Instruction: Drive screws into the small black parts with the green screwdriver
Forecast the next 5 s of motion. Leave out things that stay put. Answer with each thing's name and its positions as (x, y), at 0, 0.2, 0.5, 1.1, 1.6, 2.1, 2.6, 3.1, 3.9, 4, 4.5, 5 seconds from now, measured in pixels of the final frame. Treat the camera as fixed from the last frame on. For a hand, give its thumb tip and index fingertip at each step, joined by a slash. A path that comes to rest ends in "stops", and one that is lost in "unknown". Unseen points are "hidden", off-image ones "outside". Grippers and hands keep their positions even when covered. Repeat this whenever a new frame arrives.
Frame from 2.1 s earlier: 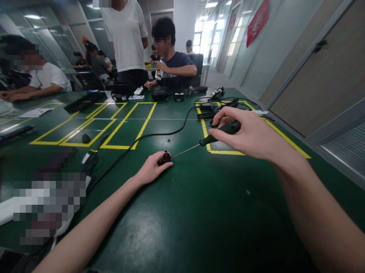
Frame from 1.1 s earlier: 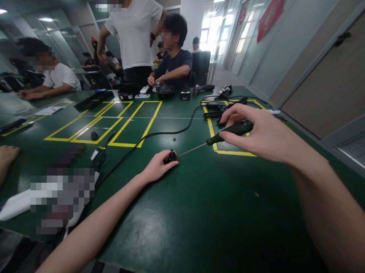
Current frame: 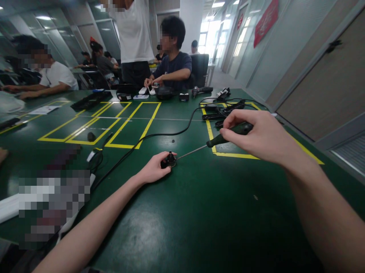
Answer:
left hand: (172, 167)/(177, 158) (175, 168)/(176, 159) (174, 166)/(176, 158) (176, 166)/(178, 160) (176, 166)/(176, 162) (176, 164)/(175, 164) (176, 164)/(176, 163) (176, 164)/(176, 163) (176, 164)/(175, 164) stops
right hand: (221, 132)/(226, 136) (224, 130)/(229, 134) (223, 131)/(228, 135) (217, 131)/(223, 135) (219, 137)/(224, 132) stops

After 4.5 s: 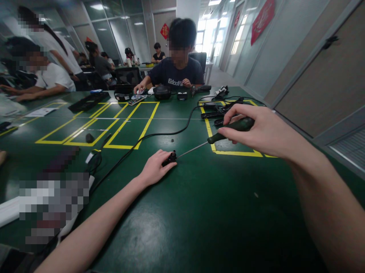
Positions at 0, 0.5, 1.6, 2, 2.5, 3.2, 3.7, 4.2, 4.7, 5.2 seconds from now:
right hand: (218, 130)/(225, 129) (219, 132)/(223, 127) (218, 132)/(222, 127) (219, 127)/(224, 128) (217, 127)/(224, 130) (219, 125)/(227, 129) (220, 123)/(228, 128) (217, 122)/(223, 127) (216, 119)/(221, 125) (212, 119)/(221, 127)

